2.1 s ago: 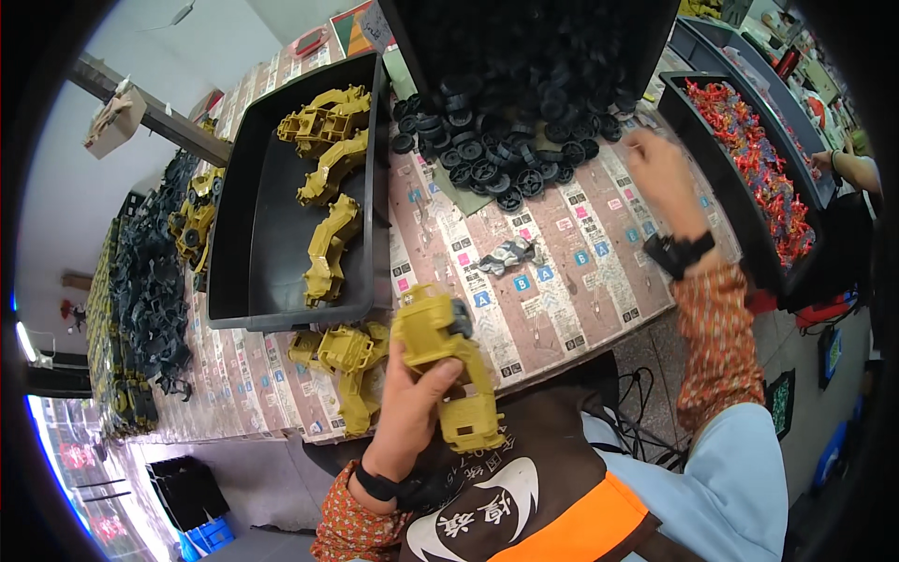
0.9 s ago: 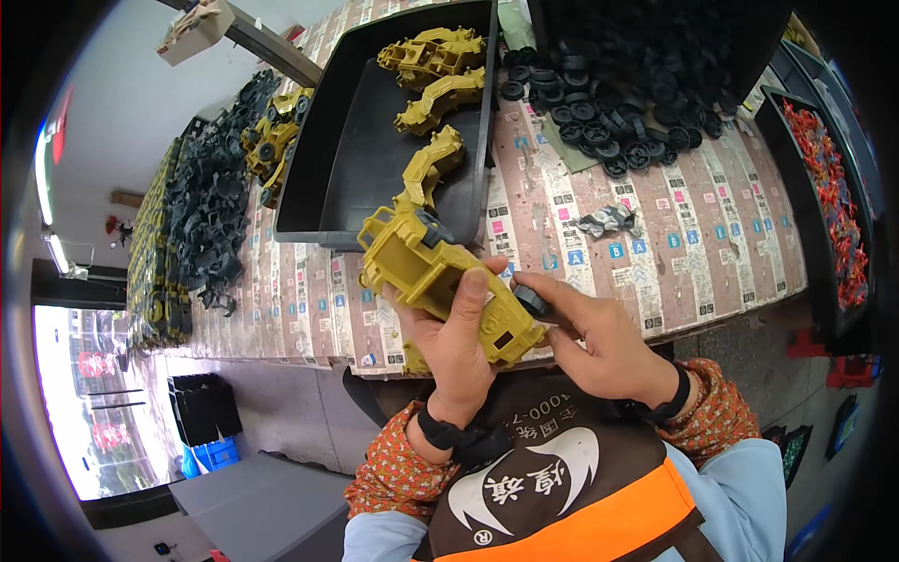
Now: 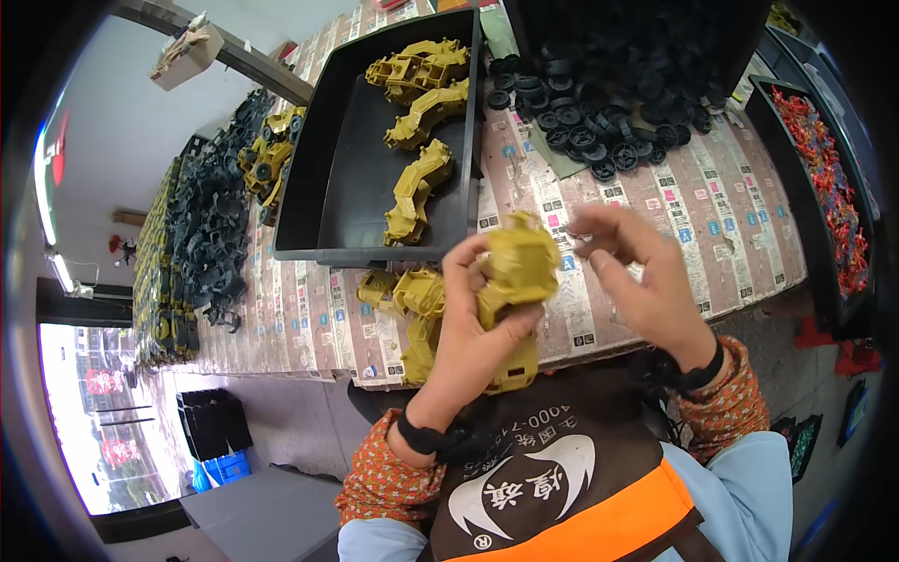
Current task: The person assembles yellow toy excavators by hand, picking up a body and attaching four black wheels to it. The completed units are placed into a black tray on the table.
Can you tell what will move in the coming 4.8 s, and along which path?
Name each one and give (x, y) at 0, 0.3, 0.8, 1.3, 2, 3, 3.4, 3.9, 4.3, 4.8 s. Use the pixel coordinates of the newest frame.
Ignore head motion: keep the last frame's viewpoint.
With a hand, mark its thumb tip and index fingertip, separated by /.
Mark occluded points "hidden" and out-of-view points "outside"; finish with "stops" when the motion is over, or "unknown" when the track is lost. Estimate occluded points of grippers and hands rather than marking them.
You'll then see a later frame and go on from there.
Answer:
yellow toy excavator body: (514, 288) (542, 340) (472, 305) (496, 316) (504, 333) (520, 333) (458, 315) (437, 285) (423, 294) (393, 324)
black toy wheel: hidden hidden hidden (646, 135) (522, 260) (544, 274) (451, 241) (404, 220) (399, 229) hidden
black toy wheel: hidden hidden hidden hidden hidden hidden (625, 134) (508, 287) (496, 308) (446, 348)
left hand: (541, 307)/(492, 239) (486, 330)/(516, 271) (457, 292)/(468, 248) (465, 296)/(489, 261) (486, 305)/(504, 275) (526, 317)/(507, 279) (460, 295)/(483, 279) (436, 270)/(444, 246) (435, 281)/(430, 257) (393, 321)/(383, 286)
right hand: (589, 263)/(573, 224) (593, 289)/(573, 269) (630, 171)/(624, 138) (641, 145)/(637, 124) (535, 266)/(527, 261) (582, 249)/(564, 233) (634, 139)/(629, 128) (520, 301)/(507, 273) (535, 344)/(499, 291) (510, 372)/(461, 332)

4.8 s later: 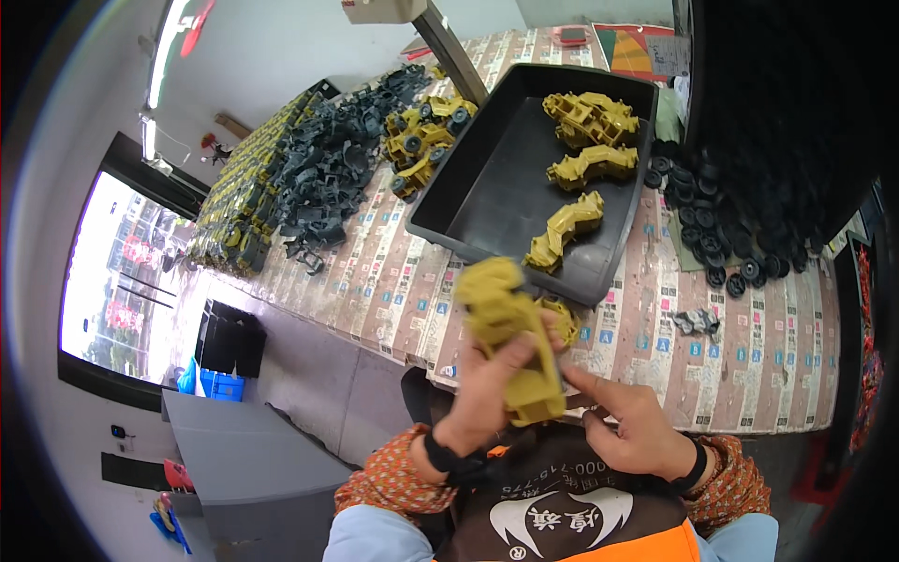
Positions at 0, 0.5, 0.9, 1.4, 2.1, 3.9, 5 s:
yellow toy excavator body: (508, 337) (397, 136) hidden hidden hidden hidden hidden
yellow toy excavator body: (565, 229) (565, 229) (565, 229) (523, 180) (576, 335) (606, 402) (566, 316)
black toy wheel: hidden hidden hidden hidden (736, 302) (642, 369) (560, 250)
left hand: (529, 336)/(525, 301) (330, 146)/(350, 149) (555, 215)/(545, 182) (515, 186)/(528, 144) (552, 321)/(596, 288) (623, 421)/(614, 355) (587, 320)/(560, 286)
right hand: (594, 417)/(572, 368) (675, 386)/(660, 367) (692, 382)/(678, 361) (752, 323)/(749, 305) (737, 308)/(740, 288) (640, 399)/(637, 352) (621, 360)/(620, 330)

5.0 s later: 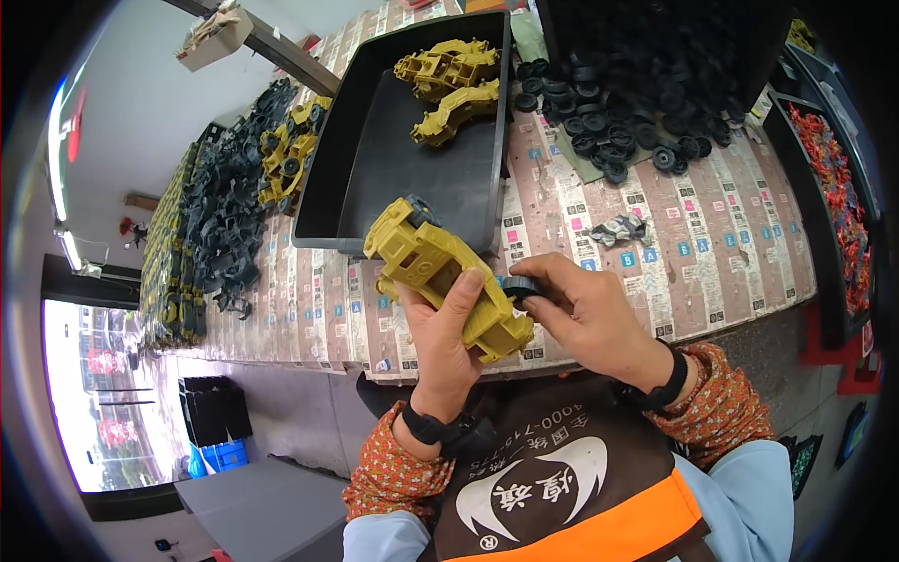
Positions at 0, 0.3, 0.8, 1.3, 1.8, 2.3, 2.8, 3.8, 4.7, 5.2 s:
yellow toy excavator body: (447, 278) (452, 281) (460, 286) (483, 289) (545, 312) (494, 277) (480, 308) (505, 324) (520, 333) (530, 333)
black toy wheel: (421, 212) (429, 216) (457, 220) (452, 236) (446, 255) (440, 275) hidden hidden (486, 298) (495, 301)
black toy wheel: (521, 288) (522, 292) (528, 310) (531, 319) (533, 330) (536, 341) hidden hidden hidden hidden
black toy wheel: hidden hidden hidden hidden hidden hidden (604, 150) (562, 266) (551, 282) (558, 290)
left hand: (474, 274)/(439, 247) (487, 281)/(441, 252) (503, 295)/(429, 252) (528, 305)/(467, 258) (521, 306)/(509, 243) (478, 281)/(452, 211) (477, 280)/(471, 236) (515, 301)/(507, 265) (541, 319)/(504, 259) (558, 332)/(513, 265)
right hand: (534, 302)/(522, 271) (533, 305)/(521, 273) (554, 348)/(527, 299) (561, 347)/(536, 306) (598, 288)/(591, 227) (568, 325)/(564, 313) (623, 158)/(608, 148) (575, 289)/(553, 244) (560, 295)/(545, 261) (588, 336)/(558, 269)

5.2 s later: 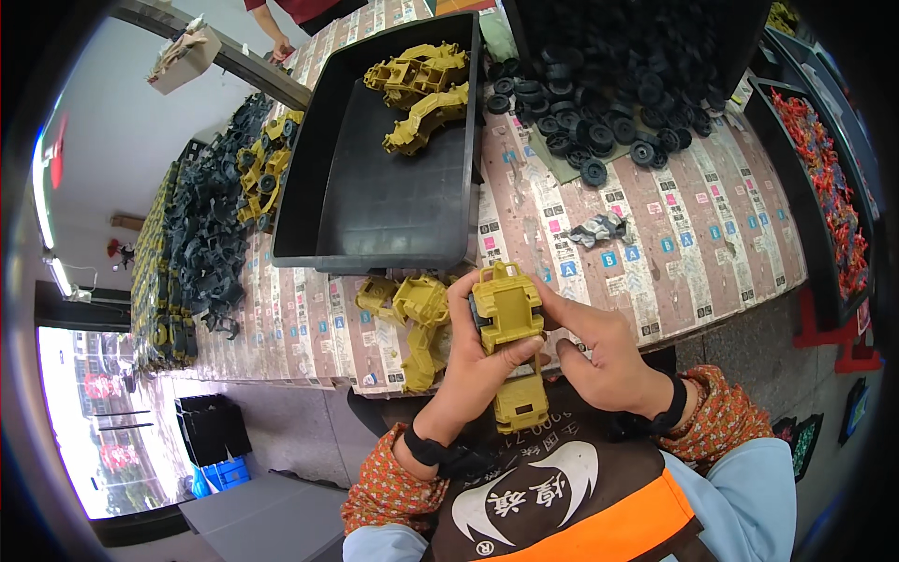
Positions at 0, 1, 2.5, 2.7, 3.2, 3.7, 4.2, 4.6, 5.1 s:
yellow toy excavator body: (513, 341) (433, 314) (388, 327) (315, 304) (243, 153) hidden hidden hidden hidden
yellow toy excavator body: (426, 117) (426, 117) (426, 117) (426, 117) (426, 117) (447, 107) (368, 138) (353, 254) (414, 320)
black toy wheel: (538, 298) (425, 250) hidden hidden hidden hidden hidden hidden hidden
black toy wheel: hidden (548, 231) (452, 328) hidden hidden hidden hidden hidden hidden
black toy wheel: hidden hidden hidden hidden hidden hidden hidden (656, 156) (658, 227)
left hand: (541, 340)/(491, 274) (415, 285)/(435, 267) (401, 316)/(312, 287) (273, 283)/(286, 262) (214, 166)/(208, 181) (441, 136)/(429, 96) (366, 161)/(372, 108) (330, 249)/(363, 184) (401, 323)/(415, 241)
right hand: (571, 342)/(536, 277) (557, 248)/(541, 214) (518, 398)/(454, 327) (520, 343)/(466, 297) (624, 296)/(605, 288) (656, 281)/(638, 273) (675, 155)/(668, 141) (662, 149)/(657, 140) (661, 237)/(652, 210)

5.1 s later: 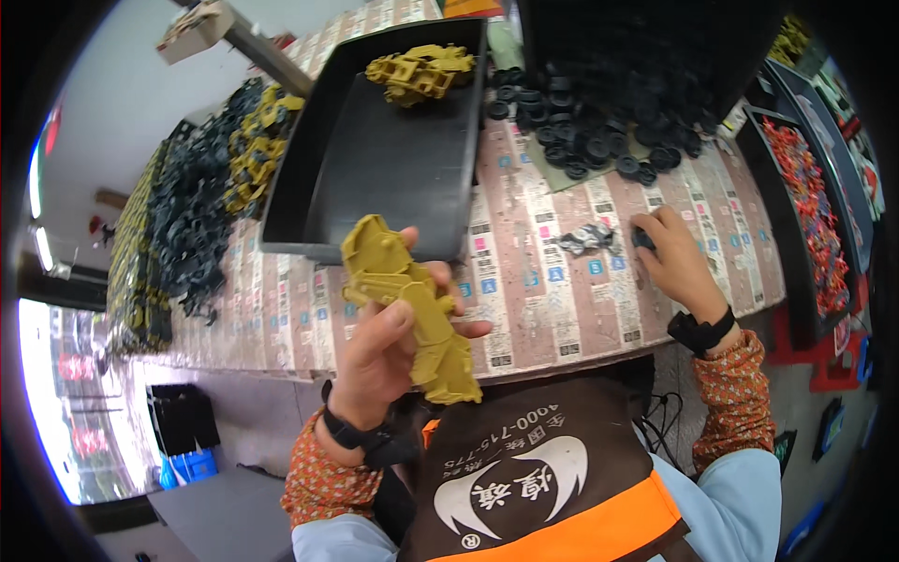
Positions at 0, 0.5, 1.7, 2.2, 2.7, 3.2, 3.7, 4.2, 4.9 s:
yellow toy excavator body: (412, 309) (453, 329) (493, 349) (474, 327) (435, 314) (425, 297) (429, 303) (461, 302) (510, 374)
black toy wheel: (643, 239) (521, 274) (513, 305) (495, 264) (437, 237) (409, 226) (427, 238) (468, 230) hidden
black toy wheel: hidden hidden hidden (579, 168) (574, 168) (499, 299) (494, 319) (508, 346) hidden
left hand: (400, 311)/(415, 233) (436, 301)/(467, 281) (514, 348)/(466, 277) (491, 313)/(457, 262) (434, 290)/(435, 265) (424, 272)/(412, 251) (458, 298)/(405, 264) (470, 291)/(431, 247) (524, 346)/(520, 306)
right hand: (646, 249)/(639, 223) (537, 298)/(516, 246) (542, 355)/(516, 276) (592, 165)/(576, 152) (588, 171)/(579, 161) (507, 313)/(497, 283) (525, 349)/(501, 306) (578, 218)/(573, 205) (511, 306)/(504, 257)

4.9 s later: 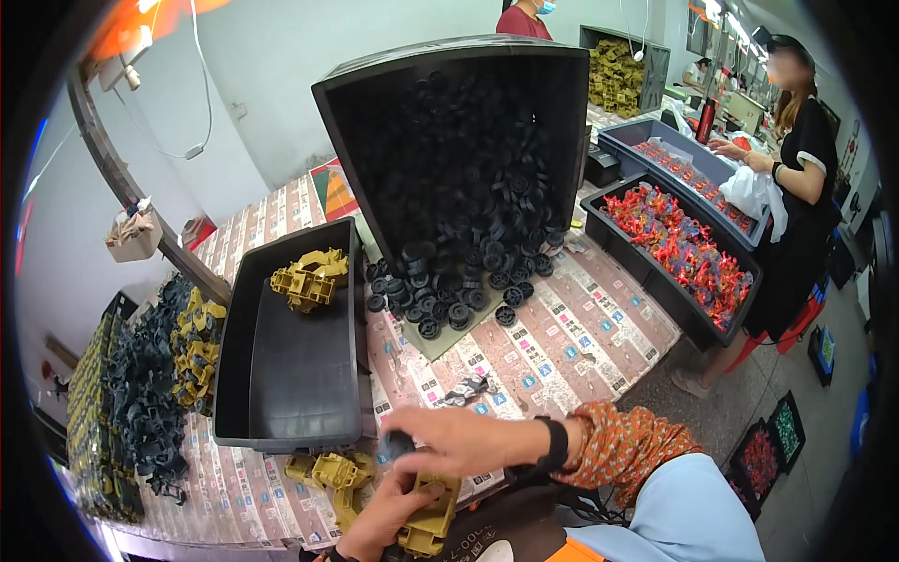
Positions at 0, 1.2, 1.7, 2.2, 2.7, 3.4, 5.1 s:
yellow toy excavator body: (428, 509) (391, 487) (399, 489) (412, 489) (405, 483) (319, 468) (293, 492)
black toy wheel: (399, 445) (404, 440) (408, 449) (416, 459) (368, 448) (299, 425) hidden
black toy wheel: hidden hidden hidden hidden hidden (433, 341) (365, 489)
left hand: (437, 486)/(429, 456) (392, 474)/(355, 440) (407, 478)/(361, 444) (421, 485)/(371, 450) (413, 473)/(369, 441) (307, 454)/(304, 440) (321, 490)/(246, 472)
right hand: (404, 461)/(391, 428) (415, 458)/(392, 424) (419, 464)/(400, 430) (451, 501)/(407, 439) (450, 461)/(402, 431) (447, 334)/(428, 329) (414, 512)/(365, 488)

